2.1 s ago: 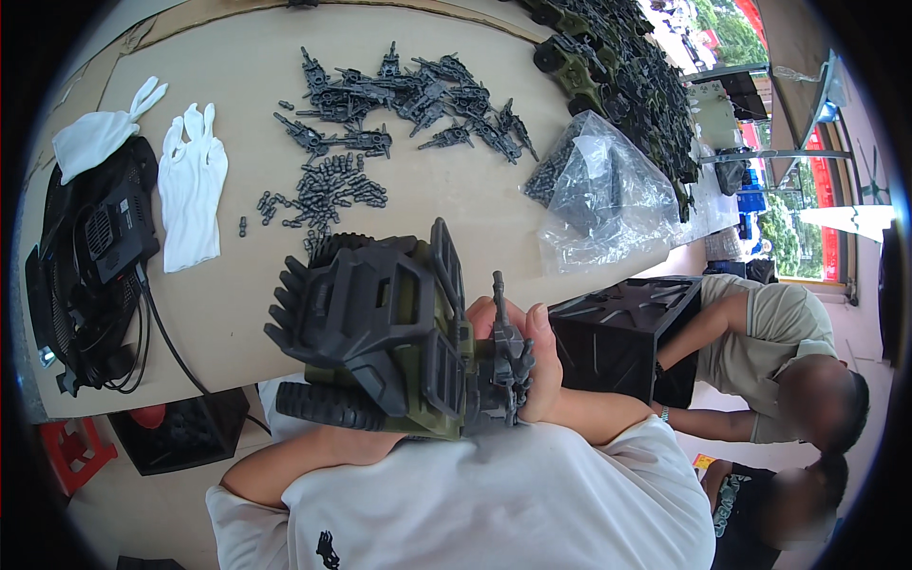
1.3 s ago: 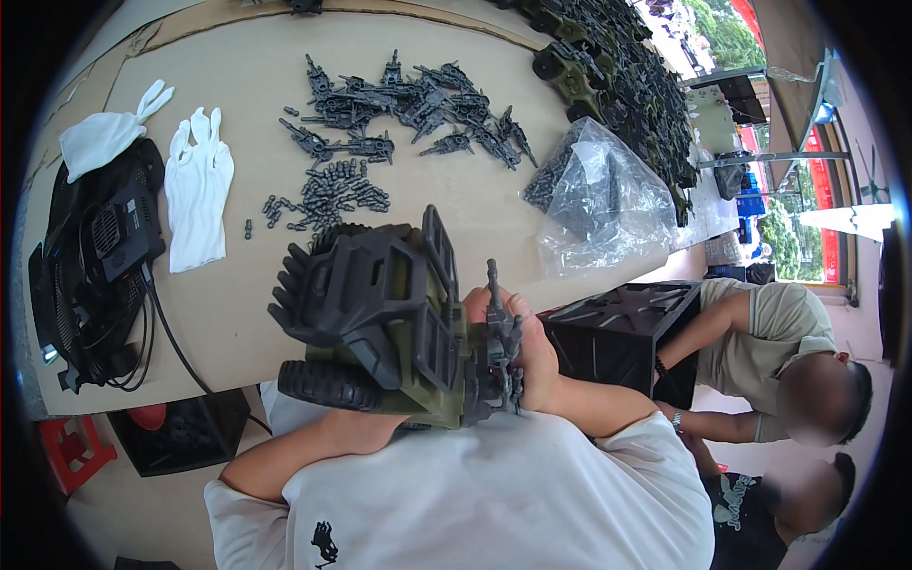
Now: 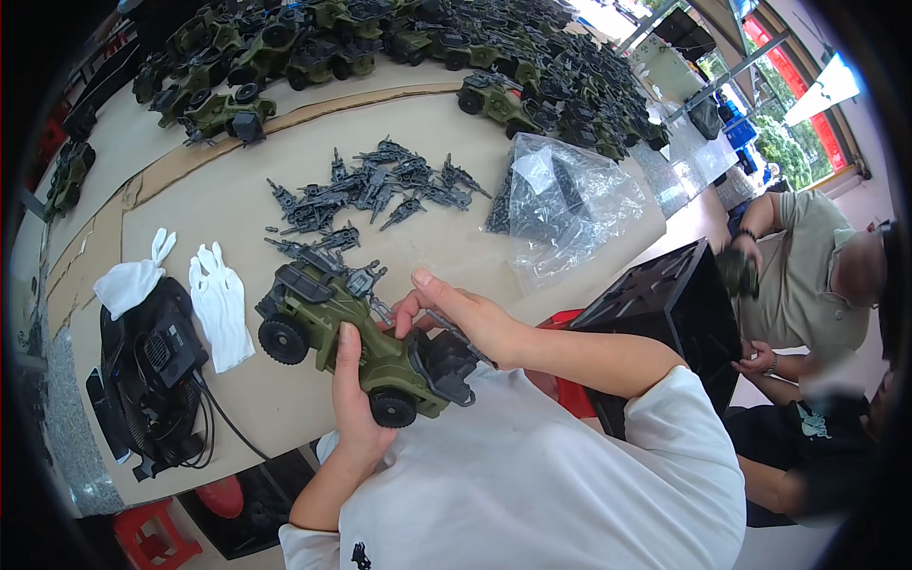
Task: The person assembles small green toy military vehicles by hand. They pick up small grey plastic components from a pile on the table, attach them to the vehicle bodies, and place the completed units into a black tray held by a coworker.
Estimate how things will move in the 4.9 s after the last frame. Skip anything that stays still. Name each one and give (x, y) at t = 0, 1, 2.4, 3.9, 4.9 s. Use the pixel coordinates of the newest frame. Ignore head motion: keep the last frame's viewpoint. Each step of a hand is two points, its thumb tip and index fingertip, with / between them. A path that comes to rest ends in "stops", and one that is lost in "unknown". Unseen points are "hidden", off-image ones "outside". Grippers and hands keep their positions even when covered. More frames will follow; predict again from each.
green toy military vehicle: (363, 342) (369, 337) (694, 213) (753, 314) (753, 314)
left hand: (334, 329)/(389, 323) (363, 340)/(386, 318) (484, 320)/(484, 308) (767, 378)/(764, 389) (546, 335)/(553, 325)
right hand: (424, 267)/(401, 336) (440, 290)/(416, 333) (652, 245)/(682, 239) (558, 361)/(579, 331) (642, 363)/(664, 343)

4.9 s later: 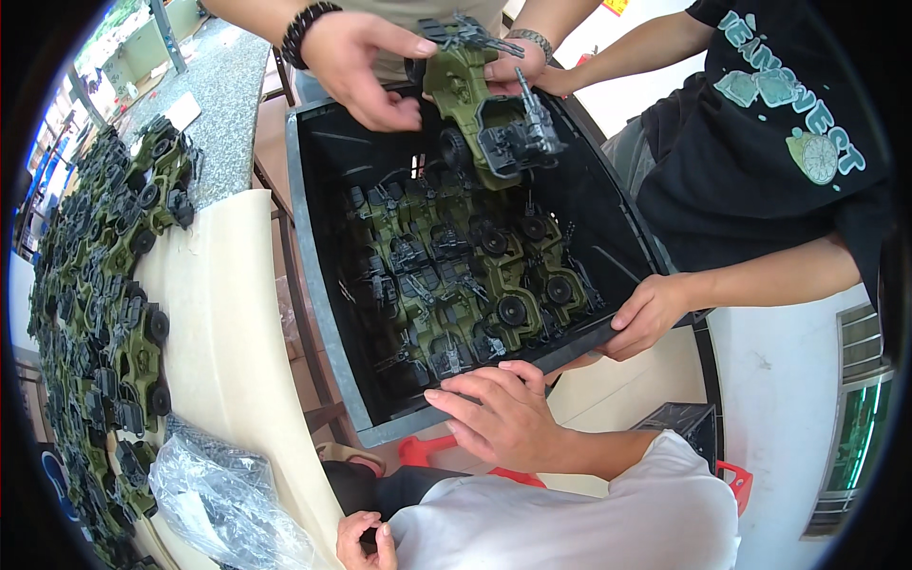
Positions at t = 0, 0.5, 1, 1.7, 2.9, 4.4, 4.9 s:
left hand: (381, 526)/(371, 517) (383, 524)/(375, 516) (385, 522)/(379, 516) (385, 521)/(378, 514) outside outside outside
right hand: (456, 423)/(434, 396) (464, 471)/(444, 469) (451, 482)/(429, 483) (446, 486)/(424, 484) outside outside outside

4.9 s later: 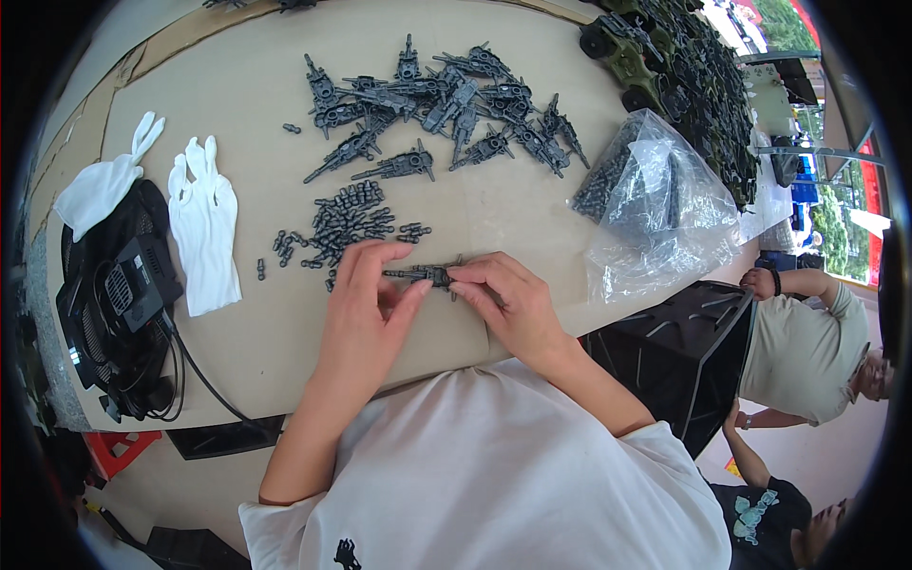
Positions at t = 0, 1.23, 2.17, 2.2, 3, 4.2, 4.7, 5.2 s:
grey plastic toy gun: (428, 274) (434, 277) (435, 294) stops
grey plastic toy gun: (402, 165) (402, 165) (402, 165) (402, 165) (463, 214) (486, 230) stops
small grey plastic peg: hidden (419, 231) (413, 236) (413, 240) (496, 222) hidden hidden hidden
left hand: (419, 286)/(412, 257) (433, 295)/(425, 271) (326, 243)/(317, 231) (331, 233)/(323, 220) (449, 234)/(455, 202) (463, 254)/(464, 231) stops
right hand: (457, 290)/(457, 274) (473, 284)/(468, 264) (414, 244)/(411, 227) (416, 248)/(413, 230) (509, 219)/(500, 211) (499, 251)/(511, 239) stops

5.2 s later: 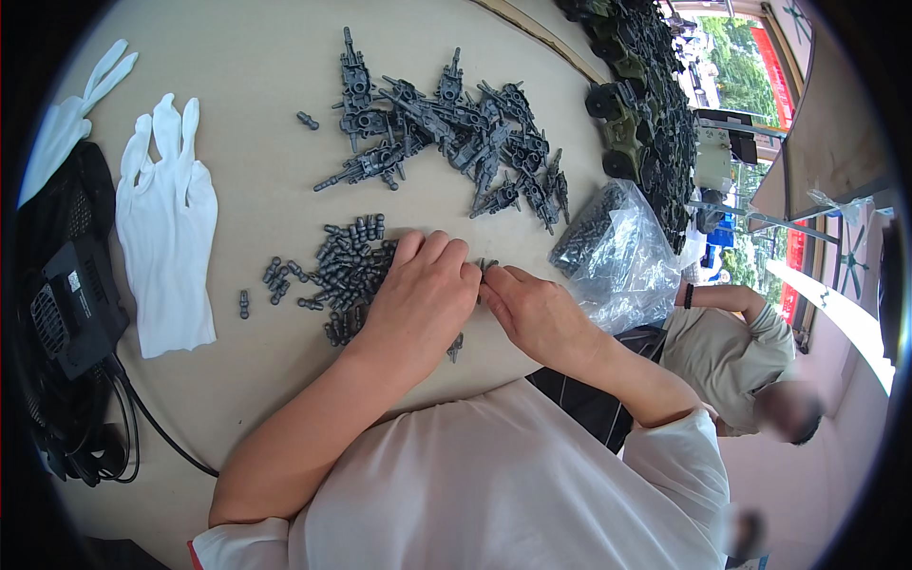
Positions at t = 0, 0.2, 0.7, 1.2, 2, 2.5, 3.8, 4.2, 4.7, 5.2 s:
green toy military vehicle: outside outside outside outside outside (414, 68) (533, 265) (533, 260) (543, 268) (543, 325)
grey plastic toy gun: (484, 271) (484, 267) (482, 271) (492, 272) (566, 253) (584, 247) (587, 341) (577, 345) (598, 347) (590, 372)
left hand: (457, 296)/(461, 281) (459, 295)/(461, 282) (458, 300)/(458, 284) (494, 285)/(487, 246) (345, 13)/outside (403, 79)/(350, 9) (556, 296)/(498, 242) (552, 289)/(498, 243) (572, 289)/(530, 254) (550, 335)/(537, 305)
right hand: (485, 296)/(493, 287) (498, 297)/(491, 287) (502, 304)/(490, 290) (500, 297)/(505, 248) (557, 269)/(541, 249) (594, 263)/(565, 203) (590, 354)/(577, 318) (574, 363)/(571, 326) (591, 369)/(589, 317) (616, 353)/(568, 360)

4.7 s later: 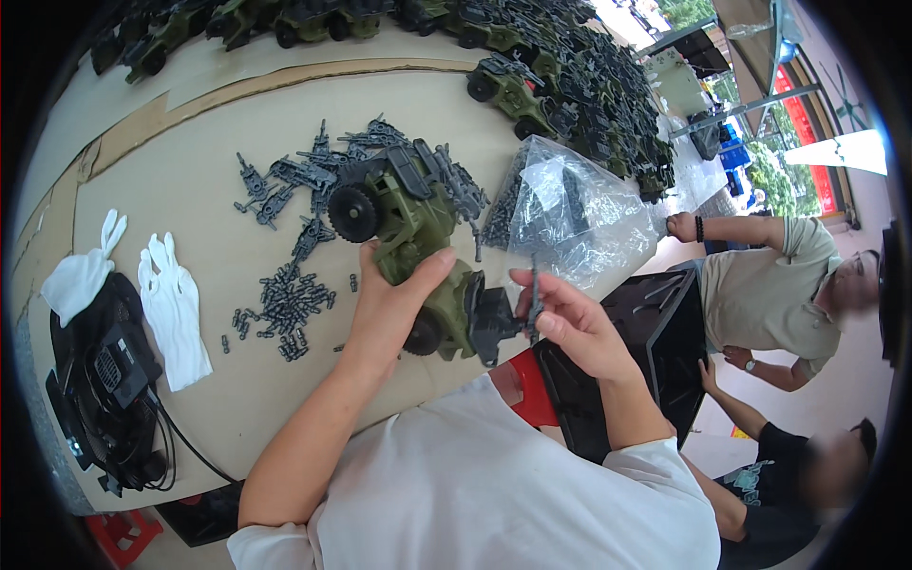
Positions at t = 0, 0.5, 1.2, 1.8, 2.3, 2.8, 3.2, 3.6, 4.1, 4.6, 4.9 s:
green toy military vehicle: (420, 249) (526, 288) (648, 309) (612, 305) (390, 364) (561, 361) (545, 351) (537, 355) (845, 287) (672, 233) (651, 226)
grey plastic toy gun: (533, 302) (525, 329) (525, 372) (529, 378) (510, 374) (504, 390) (507, 392) (499, 385) (524, 339) hidden hidden
left hand: (448, 254)/(427, 245) (421, 299)/(426, 282) (416, 342)/(418, 308) (443, 363)/(443, 330) (426, 359)/(424, 327) (406, 394)/(413, 352) (385, 413)/(408, 377) (373, 414)/(400, 379) (393, 319)/(390, 255) (349, 343)/(339, 283) (259, 263)/(255, 239)
right hand: (533, 327)/(514, 277) (547, 299)/(502, 326) (551, 322)/(472, 310) (553, 340)/(476, 336) (540, 320)/(455, 330) (507, 287)/(456, 346) (519, 287)/(466, 346) (510, 281)/(463, 338) (502, 370)/(480, 287) (666, 247)/(667, 251) (661, 239)/(668, 242)

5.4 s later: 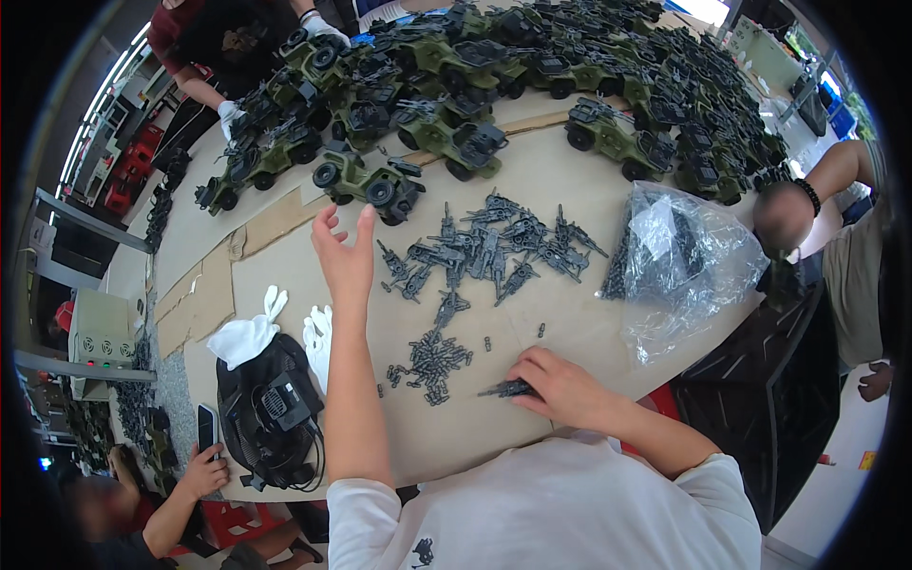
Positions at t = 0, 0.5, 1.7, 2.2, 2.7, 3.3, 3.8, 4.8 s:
green toy military vehicle: (368, 185) (351, 209) (461, 379) (463, 383) (467, 381) (467, 380) (478, 387) (480, 391)
grey plastic toy gun: (510, 388) (578, 341) (570, 332) (609, 342) (568, 379) (575, 383) (591, 420) (586, 437)
left hand: (371, 211)/(338, 210) (347, 224)/(347, 213) (459, 413)/(467, 383) (467, 397)/(446, 313) (440, 376)/(470, 368) (451, 366)/(473, 356) (473, 389)/(488, 367) (502, 427)/(503, 395)
right hand: (518, 398)/(518, 372) (563, 359)/(555, 348) (577, 338)/(545, 321) (605, 352)/(595, 343) (565, 395)/(562, 394) (566, 404)/(567, 392) (610, 348)/(541, 383) (590, 392)/(542, 406)

